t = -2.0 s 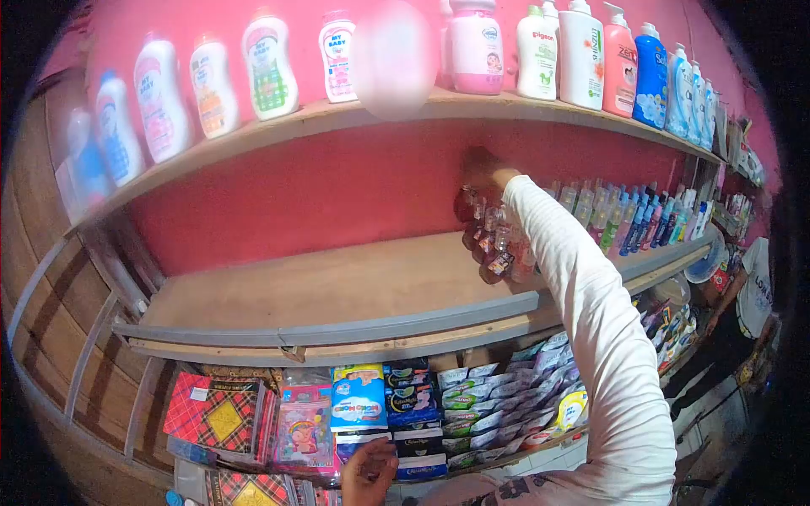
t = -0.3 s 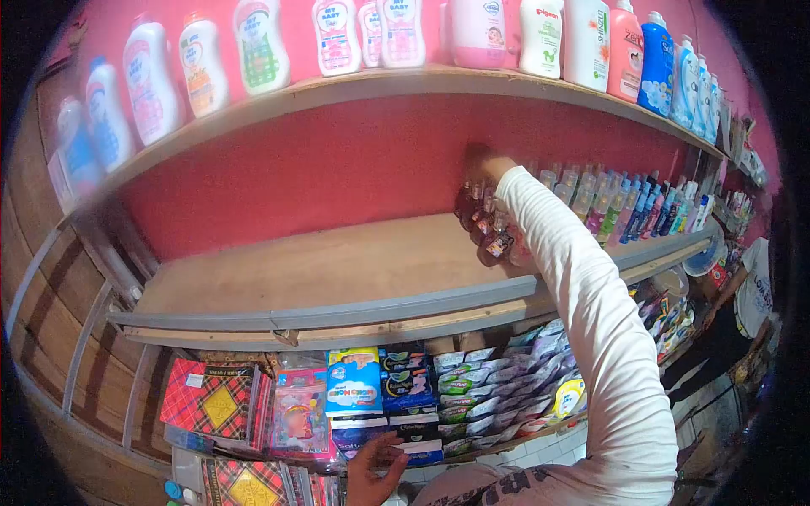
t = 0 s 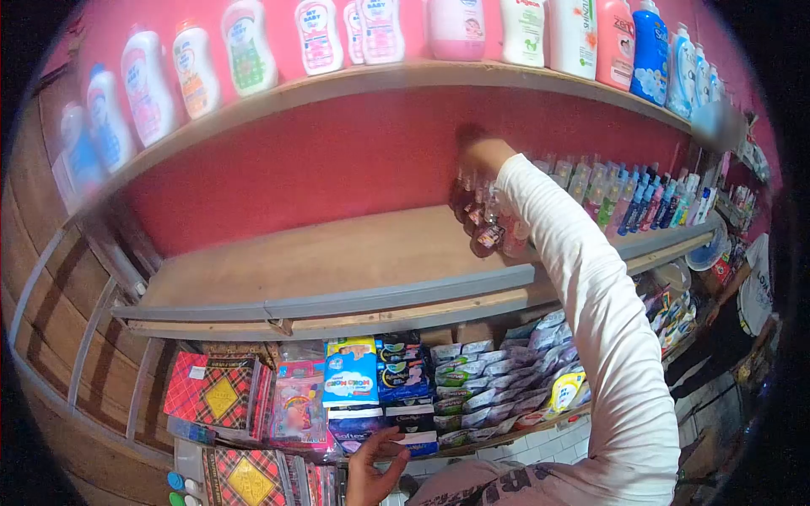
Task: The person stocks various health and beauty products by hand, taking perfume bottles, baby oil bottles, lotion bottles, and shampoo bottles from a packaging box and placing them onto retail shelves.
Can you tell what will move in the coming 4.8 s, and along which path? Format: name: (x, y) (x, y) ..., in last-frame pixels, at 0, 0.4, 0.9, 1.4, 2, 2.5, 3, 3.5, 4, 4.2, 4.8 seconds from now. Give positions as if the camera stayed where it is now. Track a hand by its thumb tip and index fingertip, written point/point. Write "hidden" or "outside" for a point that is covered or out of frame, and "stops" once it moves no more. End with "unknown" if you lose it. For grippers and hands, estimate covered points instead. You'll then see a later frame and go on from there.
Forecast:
left hand: (406, 453)/(397, 433) (432, 466)/(423, 442) (399, 497)/(396, 474) (455, 505)/(464, 485) outside/(517, 495) (603, 489)/(607, 477) (679, 446)/(681, 441) (690, 472)/(697, 469) (674, 481)/(679, 483) (674, 479)/(676, 485) (684, 481)/(684, 486)
right hand: (466, 161)/(461, 151) (474, 157)/(479, 146) (513, 325)/(523, 311) outside outside outside outside (679, 493)/(677, 494) (671, 498)/(669, 500) (679, 488)/(677, 489) (692, 486)/(690, 481)

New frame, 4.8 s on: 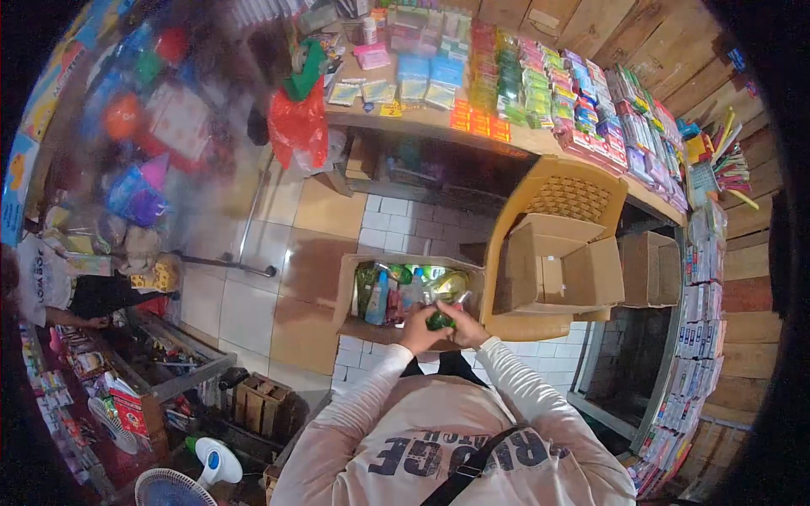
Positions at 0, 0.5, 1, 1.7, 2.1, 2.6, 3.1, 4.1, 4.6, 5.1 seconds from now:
green perfume bottle with round red label: (444, 321) (468, 332) (471, 341) (463, 333) (473, 334) (525, 347) (631, 397) (685, 421) (677, 448) (671, 491)
plain green perfume bottle: (434, 321) (454, 331) (457, 338) (446, 327) (453, 324) (493, 327) (596, 356) (679, 380) (666, 415) (667, 464)
green perfume bottle with hanging tag: hidden hidden (388, 273) (388, 301) (386, 299) (457, 331) (575, 365) (674, 380) (662, 413) (668, 461)
left hand: (449, 331)/(438, 308) (404, 276)/(395, 286) (401, 263)/(383, 273) (380, 277)/(395, 268) (386, 270)/(412, 259) (487, 320)/(486, 311) (597, 350)/(599, 333) (690, 367)/(680, 377) (675, 409)/(664, 416) (672, 465)/(664, 465)
right hand: (442, 303)/(431, 309) (464, 320)/(450, 321) (467, 328)/(453, 330) (457, 317)/(442, 317) (462, 314)/(448, 306) (490, 351)/(496, 319) (609, 389)/(611, 365) (677, 405)/(678, 401) (673, 441)/(669, 434) (667, 487)/(661, 483)

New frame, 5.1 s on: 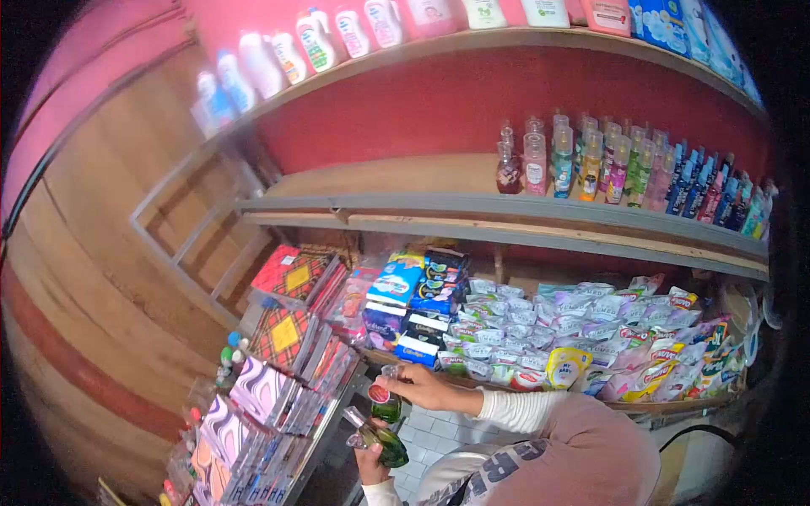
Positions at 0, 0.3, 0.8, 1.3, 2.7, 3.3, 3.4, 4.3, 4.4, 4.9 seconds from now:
green perfume bottle with round red label: (385, 398) (396, 326) (445, 151) (473, 169) (453, 163) stops
plain green perfume bottle: (382, 439) (383, 379) (351, 321) (357, 311) (394, 241) (406, 203) (404, 201) (454, 125) (462, 132) (480, 156)
green perfume bottle with hanging tag: (386, 453) (382, 390) (345, 331) (350, 320) (382, 249) (389, 234) (388, 232) (351, 288) stops
left hand: (378, 446)/(377, 424) (374, 384)/(381, 360) (332, 323)/(355, 305) (343, 311)/(364, 296) (405, 257)/(395, 230) (418, 241)/(412, 213) (415, 231)/(407, 205) (330, 256)/(353, 274) stops
right hand: (379, 386)/(386, 391) (397, 314)/(397, 307) (448, 136)/(459, 123) (476, 157)/(481, 147) (371, 211)/(395, 205) (393, 176)/(405, 175) (389, 174)/(401, 174) (454, 110)/(474, 103) (460, 116)/(479, 115) (482, 138)/(491, 137)

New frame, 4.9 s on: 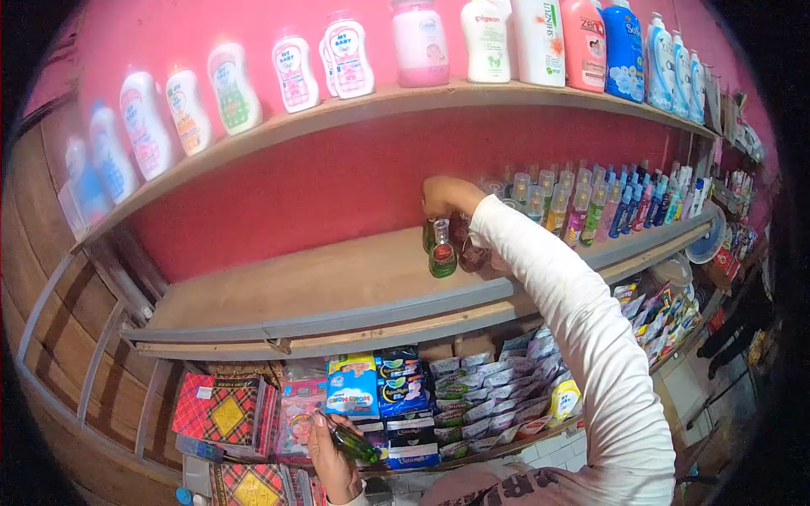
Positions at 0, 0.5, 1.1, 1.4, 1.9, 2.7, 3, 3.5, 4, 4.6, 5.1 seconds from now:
green perfume bottle with hanging tag: (352, 441) (352, 439) (385, 354) (401, 322) (402, 296) (390, 211) (408, 187) (424, 216) stops
left hand: (311, 419)/(338, 423) (317, 418)/(338, 417) (393, 335)/(390, 329) (388, 320)/(373, 291) (372, 299)/(356, 274) (371, 360)/(352, 340) (362, 424)/(353, 413) (367, 439)/(363, 432) (373, 446)/(368, 432) (373, 454)/(371, 445) (405, 446)/(399, 436)
right hand: (430, 211)/(438, 208) (434, 213)/(440, 207) (372, 339)/(380, 315) (397, 297)/(403, 278) (395, 270)/(412, 252) (388, 175)/(409, 170) (412, 179)/(420, 169) (425, 193)/(432, 191) (420, 201)/(426, 196) (420, 196)/(425, 192) (455, 233)/(470, 217)

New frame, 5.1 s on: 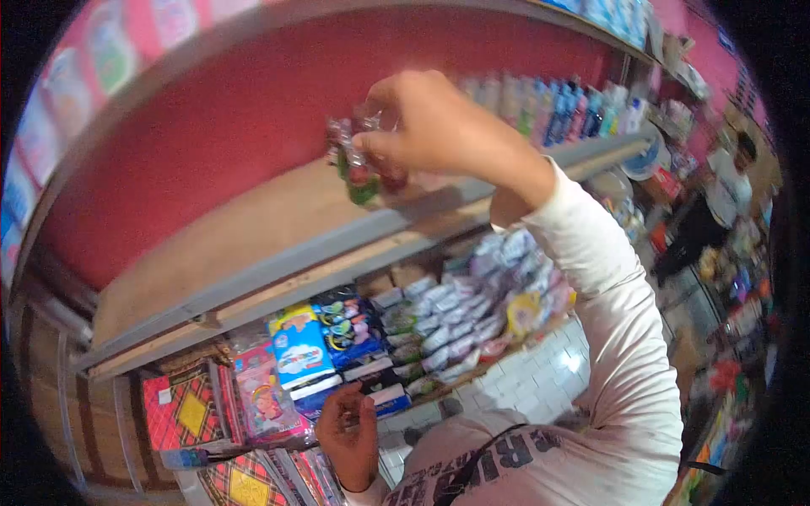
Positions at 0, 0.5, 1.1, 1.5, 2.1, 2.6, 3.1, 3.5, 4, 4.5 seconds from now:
small orange bottle: hidden hidden hidden hidden hidden (658, 402) (658, 402) (658, 402) (701, 386) (697, 398)
small green bottle: hidden hidden hidden hidden hidden (649, 395) (649, 395) (650, 397) (696, 390) (692, 395)
left hand: (368, 403)/(358, 392) (468, 380)/(467, 367) (595, 385)/(600, 378) (664, 404)/(668, 397) (682, 386)/(683, 380) (657, 396)/(658, 391) (653, 404)/(650, 398) (651, 401)/(650, 401) (689, 390)/(688, 397) (698, 388)/(693, 397)
right hand: (368, 141)/(385, 122) (511, 394)/(519, 387) (525, 490)/(525, 489) (595, 473)/(592, 475) (560, 480)/(562, 481) (608, 445)/(601, 452) (621, 425)/(615, 434) (644, 418)/(639, 425) (690, 383)/(690, 395) (688, 398)/(684, 402)

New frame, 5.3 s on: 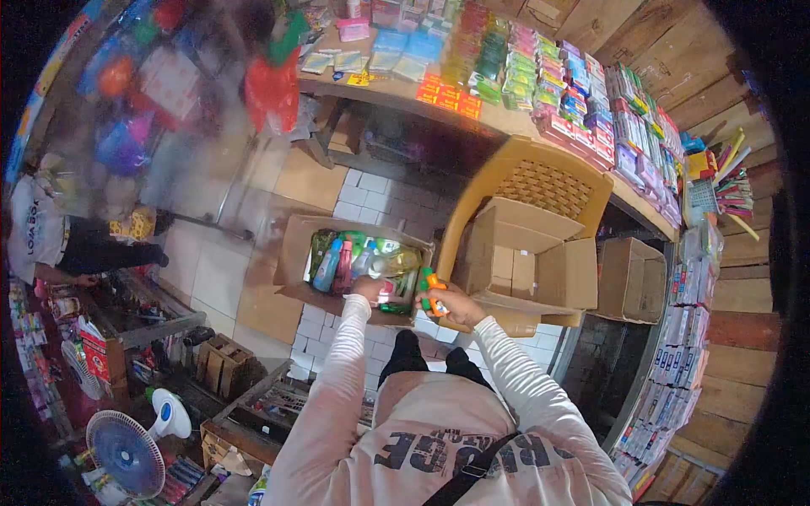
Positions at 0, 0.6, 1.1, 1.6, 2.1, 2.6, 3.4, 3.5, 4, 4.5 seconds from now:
small orange bottle: (437, 297) (439, 302) (442, 302) (442, 306) (439, 300) (429, 289) (548, 365) (564, 395) (565, 497) outside
small green bottle: (424, 292) (426, 295) (430, 296) (430, 300) (427, 294) (412, 282) (516, 393) (524, 407) (543, 493) outside
tall green bottle with orange band: hidden hidden (380, 276) (360, 245) (360, 256) (382, 282) (476, 396) (487, 415) (524, 495) outside
left hand: (386, 287)/(381, 286) (394, 305)/(383, 298) (380, 275)/(377, 273) (348, 231)/(357, 233) (359, 239)/(361, 244) (365, 268)/(385, 262) (451, 399)/(470, 366) (462, 422)/(478, 391) outside/(513, 498) outside
right hand: (423, 294)/(419, 294) (427, 294)/(421, 293) (432, 293)/(427, 293) (433, 298)/(427, 297) (430, 293)/(423, 293) (415, 279)/(412, 278) (527, 315)/(507, 331) (537, 351)/(523, 359) (534, 471)/(531, 464) outside

